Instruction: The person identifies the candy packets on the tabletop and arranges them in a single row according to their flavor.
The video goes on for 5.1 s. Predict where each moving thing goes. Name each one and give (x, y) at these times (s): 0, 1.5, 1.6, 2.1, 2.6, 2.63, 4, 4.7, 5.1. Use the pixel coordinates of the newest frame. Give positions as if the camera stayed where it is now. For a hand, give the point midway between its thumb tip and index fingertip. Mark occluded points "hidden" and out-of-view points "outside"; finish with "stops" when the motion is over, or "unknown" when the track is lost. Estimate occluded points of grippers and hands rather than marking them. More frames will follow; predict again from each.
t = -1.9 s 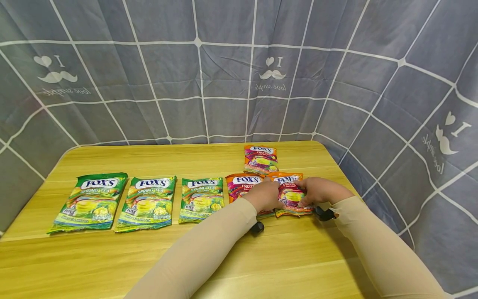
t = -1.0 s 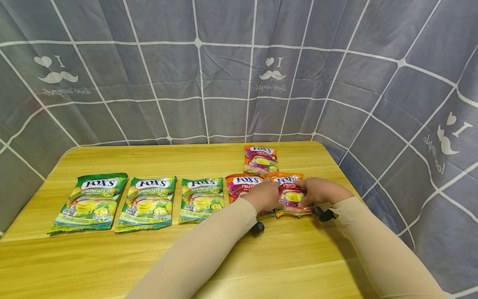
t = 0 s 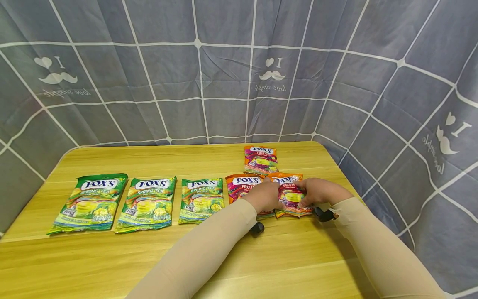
orange Fox's Fruits candy packet: (261, 160) (261, 160) (263, 160) (261, 159) (261, 158) (261, 158) (266, 137) (301, 159) (318, 175)
left hand: (280, 198) (253, 163) (250, 162) (252, 164) (253, 164) (253, 164) (258, 140) (289, 160) (305, 175)
right hand: (294, 196) (276, 167) (273, 163) (266, 162) (265, 162) (265, 162) (275, 139) (306, 154) (322, 170)

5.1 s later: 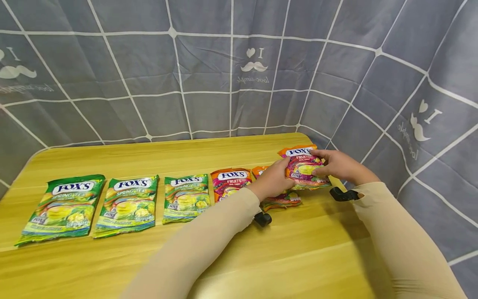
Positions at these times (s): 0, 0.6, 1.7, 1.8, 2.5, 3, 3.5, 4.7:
orange Fox's Fruits candy packet: (305, 168) (312, 183) (314, 187) stops
left hand: (292, 168) (302, 184) (304, 192) stops
right hand: (308, 162) (317, 179) (318, 185) stops

